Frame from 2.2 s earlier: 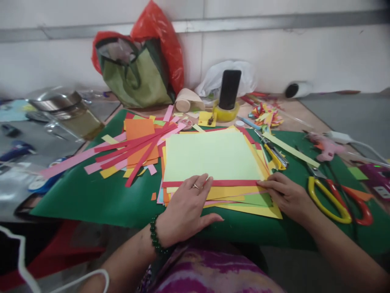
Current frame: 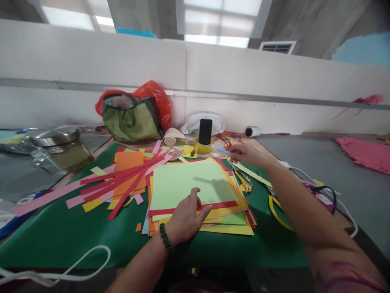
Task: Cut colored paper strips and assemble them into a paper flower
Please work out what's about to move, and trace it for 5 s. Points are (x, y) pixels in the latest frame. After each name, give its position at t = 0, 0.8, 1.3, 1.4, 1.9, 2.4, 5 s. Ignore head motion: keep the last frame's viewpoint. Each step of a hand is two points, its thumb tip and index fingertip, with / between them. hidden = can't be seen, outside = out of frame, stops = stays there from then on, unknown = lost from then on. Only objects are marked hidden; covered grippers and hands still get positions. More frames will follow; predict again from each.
light blue pen: (223, 151) (240, 185) (249, 193) (248, 193) (248, 194) (258, 188) (231, 220)
left hand: (210, 205)/(203, 192) (207, 206)/(203, 215) (206, 208)/(202, 217) (206, 209)/(201, 217) (206, 209)/(202, 217) (206, 212)/(204, 219) (186, 231)/(182, 223)
right hand: (227, 154)/(229, 157) (233, 180)/(239, 188) (242, 186)/(248, 197) (241, 186)/(247, 197) (241, 187)/(247, 198) (250, 181)/(254, 192) (233, 213)/(221, 220)

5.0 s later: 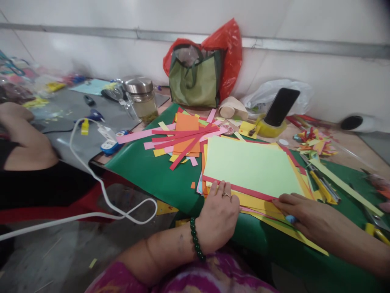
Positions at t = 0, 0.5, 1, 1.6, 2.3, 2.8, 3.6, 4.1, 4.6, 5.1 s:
red paper strip: (238, 189) (239, 189) (250, 191) (216, 182) (237, 189) (248, 191) stops
light blue pen: (290, 219) (289, 219) (315, 180) (221, 173) (231, 170) (288, 174) (291, 227) (307, 234) (360, 191) (354, 202)
left hand: (237, 207)/(232, 197) (234, 202)/(229, 200) (229, 202)/(229, 199) (232, 204)/(228, 198) (229, 204)/(229, 194) (223, 193)/(226, 200) (240, 218)/(242, 229) (255, 219)/(256, 224) (225, 182)/(226, 174) (223, 184)/(220, 181)
right hand: (300, 215)/(276, 213) (298, 214)/(275, 212) (280, 169)/(275, 181) (214, 171)/(213, 175) (223, 165)/(223, 171) (275, 163)/(266, 174) (282, 215)/(278, 226) (302, 211)/(283, 222) (356, 191)/(339, 181) (331, 208)/(318, 198)

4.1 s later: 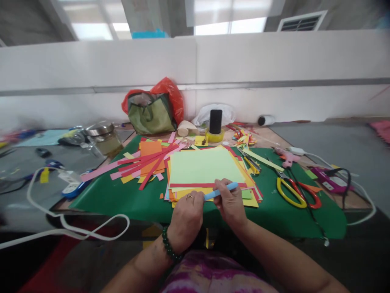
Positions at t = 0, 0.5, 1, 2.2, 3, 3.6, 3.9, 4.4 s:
red paper strip: (207, 186) (206, 185) (209, 186) (163, 153) hidden hidden hidden hidden
light blue pen: (219, 192) (259, 161) (266, 170) stops
light green paper sheet: (203, 167) (203, 167) (203, 167) (203, 167) (211, 173) (209, 171) stops
left hand: (198, 198)/(202, 203) (184, 184)/(185, 178) (185, 187)/(183, 186) (152, 160)/(150, 162) (175, 187)/(177, 191) (175, 187)/(175, 190) (173, 188)/(174, 191) (175, 186)/(176, 187)
right hand: (214, 180)/(215, 194) (259, 162)/(253, 159) (246, 176)/(241, 173) (221, 188)/(218, 180) (232, 197)/(228, 189) (231, 189)/(225, 188) (241, 192)/(238, 190) (249, 191)/(248, 183)

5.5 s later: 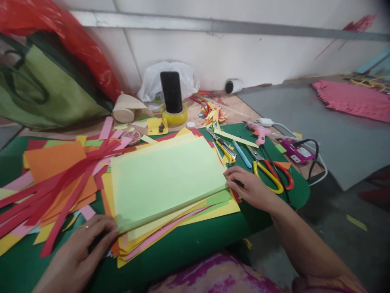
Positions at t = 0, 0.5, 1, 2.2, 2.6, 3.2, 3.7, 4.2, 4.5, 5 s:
light green paper sheet: (169, 179) (168, 183) (179, 178) (169, 179) (177, 178) stops
left hand: (118, 232)/(116, 233) (109, 240)/(113, 236) (111, 234)/(108, 233) (115, 229)/(114, 234) (118, 228)/(109, 244) (115, 234)/(105, 251) (113, 237)/(111, 247) (117, 242)/(147, 221) (138, 266)/(149, 222) outside/(158, 228)
right hand: (228, 181)/(229, 188) (229, 188)/(227, 184) (234, 195)/(223, 188) (223, 183)/(228, 190) (221, 188)/(227, 192) (224, 191)/(228, 191) (220, 189)/(227, 192) (221, 186)/(221, 173) stops

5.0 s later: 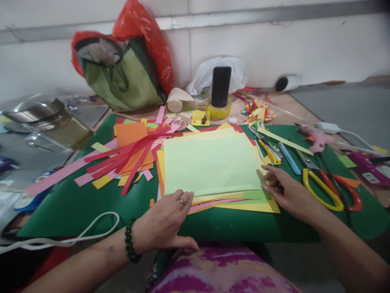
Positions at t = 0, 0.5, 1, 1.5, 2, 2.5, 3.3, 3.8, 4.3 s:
left hand: (199, 251)/(195, 201) (206, 240)/(213, 192) (225, 245)/(215, 198) (227, 235)/(233, 188) (225, 234)/(232, 188) (224, 234)/(232, 188) (225, 233)/(233, 188) (207, 240)/(189, 195) (188, 235)/(170, 199)
right hand: (263, 182)/(259, 169) (264, 183)/(259, 169) (264, 183)/(258, 169) (266, 183)/(260, 168) (248, 199)/(237, 191) (266, 195)/(249, 190) (278, 195)/(259, 187) (280, 200)/(258, 192) (277, 198)/(257, 192)

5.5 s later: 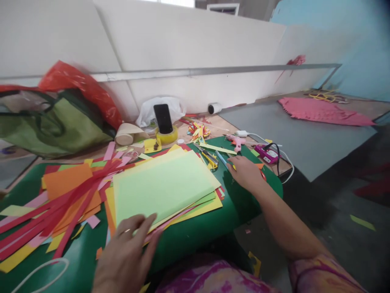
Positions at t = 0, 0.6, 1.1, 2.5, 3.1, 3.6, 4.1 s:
light green paper sheet: (163, 189) (163, 182) (164, 185) (161, 188) (162, 188) (174, 188) (171, 187)
yellow and black utility knife: (209, 159) (202, 152) (211, 149) (240, 211) (239, 215) (241, 208) (242, 208)
right hand: (228, 164)/(227, 164) (205, 158)/(210, 160) (215, 155)/(218, 156) (247, 216)/(239, 210) (245, 219)/(236, 213) (246, 213)/(239, 206) (248, 211)/(241, 204)

